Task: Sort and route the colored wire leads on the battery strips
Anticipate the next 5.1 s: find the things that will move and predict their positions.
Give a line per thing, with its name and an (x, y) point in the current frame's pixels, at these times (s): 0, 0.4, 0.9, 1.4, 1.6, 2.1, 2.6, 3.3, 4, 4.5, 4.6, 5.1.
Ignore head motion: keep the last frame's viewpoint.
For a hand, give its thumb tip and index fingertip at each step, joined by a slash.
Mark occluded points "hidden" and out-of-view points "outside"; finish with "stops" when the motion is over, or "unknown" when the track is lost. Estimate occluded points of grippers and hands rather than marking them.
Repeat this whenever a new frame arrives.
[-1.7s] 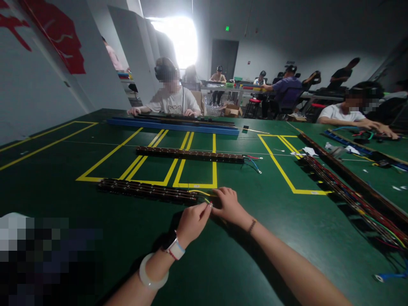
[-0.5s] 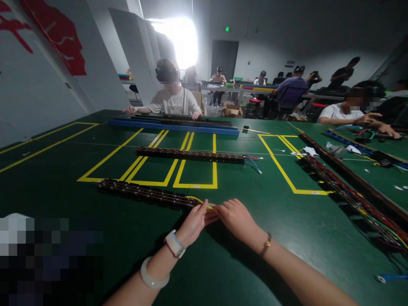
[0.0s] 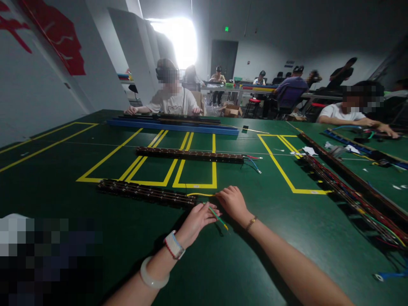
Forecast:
left hand: (210, 204)/(215, 208) (208, 205)/(206, 215) (207, 206)/(204, 214) (214, 209)/(210, 224) (215, 207)/(214, 222) (209, 202)/(211, 204) (209, 201)/(214, 205) (208, 202)/(210, 210) (209, 205)/(206, 216) (212, 204)/(216, 210) (211, 203)/(215, 206) (209, 203)/(212, 203)
right hand: (218, 197)/(217, 198) (217, 200)/(216, 198) (212, 207)/(212, 195) (211, 207)/(210, 201) (213, 206)/(214, 203) (212, 210)/(209, 209) (219, 211)/(220, 212) (218, 200)/(218, 199) (212, 213)/(212, 193) (219, 206)/(217, 203) (219, 205)/(217, 204) (213, 226)/(215, 206)

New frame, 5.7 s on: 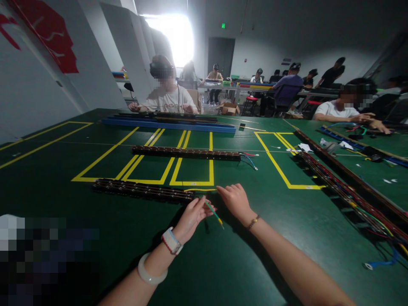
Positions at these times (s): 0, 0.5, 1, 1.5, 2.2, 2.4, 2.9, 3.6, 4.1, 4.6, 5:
left hand: (207, 198)/(209, 202) (204, 200)/(200, 211) (202, 203)/(200, 208) (206, 201)/(204, 214) (205, 197)/(208, 201) (204, 199)/(208, 200) (203, 195)/(210, 202) (206, 198)/(210, 204) (206, 205)/(201, 213) (204, 203)/(203, 213) (214, 209)/(211, 221)
right hand: (220, 192)/(217, 189) (218, 196)/(214, 190) (207, 218)/(204, 198) (210, 201)/(210, 192) (209, 205)/(205, 202) (209, 210)/(204, 204) (215, 205)/(215, 206) (217, 194)/(215, 194) (216, 195)/(213, 193) (206, 219)/(204, 194) (212, 201)/(213, 197)

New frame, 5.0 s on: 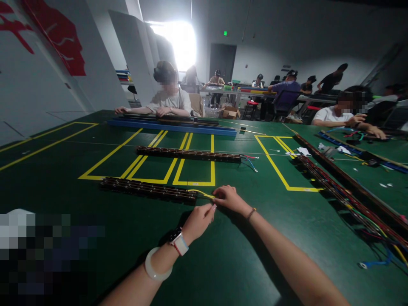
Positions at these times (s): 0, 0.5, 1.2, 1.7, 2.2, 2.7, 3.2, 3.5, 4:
black battery strip with yellow and green leads: (150, 189) (149, 190) (152, 190) (149, 192) (151, 192) (152, 190) (149, 192) (151, 191) (174, 178)
left hand: (216, 207)/(212, 219) (211, 201)/(215, 203) (209, 200)/(213, 202) (211, 200)/(212, 203) (210, 200)/(212, 204) (209, 204)/(205, 211) (214, 208)/(210, 217) (216, 219)/(211, 228) (216, 219)/(209, 226)
right hand: (213, 201)/(215, 197) (217, 200)/(215, 199) (215, 215)/(219, 208) (222, 195)/(224, 197) (221, 199)/(220, 197) (222, 199)/(220, 196) (217, 194)/(216, 189) (189, 204)/(193, 189) (211, 181)/(214, 174)

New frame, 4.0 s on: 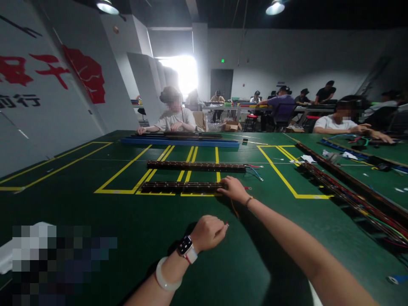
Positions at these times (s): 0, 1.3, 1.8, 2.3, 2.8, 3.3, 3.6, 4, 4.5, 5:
black battery strip with yellow and green leads: (184, 187) (180, 170) stops
black battery strip with red, blue, yellow and green leads: (333, 196) (333, 196) (339, 193) (334, 189) (310, 178) (201, 207) (180, 200) (180, 199) (175, 198) (168, 195)
left hand: (226, 227)/(219, 235) (224, 224)/(221, 233) (224, 225)/(221, 233) (225, 226)/(221, 233) (226, 227)/(222, 234) (231, 240)/(225, 248) (229, 234)/(223, 242) (229, 229)/(233, 227) (226, 214)/(229, 221) (217, 208)/(219, 220)
right hand: (218, 190)/(221, 184) (308, 191)/(315, 185) (345, 206)/(362, 207) (344, 204)/(352, 202) (331, 199)/(334, 195) (225, 209)/(224, 203) (195, 203)/(197, 196) (231, 201)/(232, 193) (221, 209)/(224, 208) (219, 218)/(223, 208)

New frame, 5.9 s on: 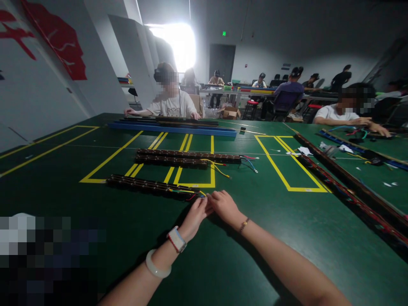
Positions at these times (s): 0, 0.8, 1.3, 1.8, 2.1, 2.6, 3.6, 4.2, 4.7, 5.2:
right hand: (211, 202)/(208, 197) (187, 197)/(189, 192) (205, 195)/(203, 195) (223, 199)/(218, 193) (219, 208)/(215, 204) (217, 211)/(211, 204) (220, 189)/(222, 189) (221, 208)/(222, 210) (177, 182)/(177, 180) (182, 184)/(177, 178)

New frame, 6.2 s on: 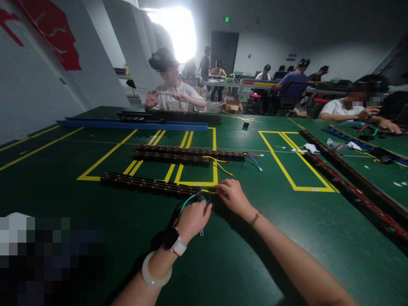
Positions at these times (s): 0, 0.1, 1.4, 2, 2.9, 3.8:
left hand: (211, 206)/(206, 213) (212, 208)/(207, 215) (209, 202)/(204, 210) (204, 208)/(202, 204) (213, 213)/(204, 211) (212, 198)/(217, 200)
right hand: (217, 192)/(213, 189) (213, 192)/(207, 189) (221, 201)/(218, 195) (205, 215)/(211, 202) (212, 210)/(212, 209) (217, 202)/(217, 208)

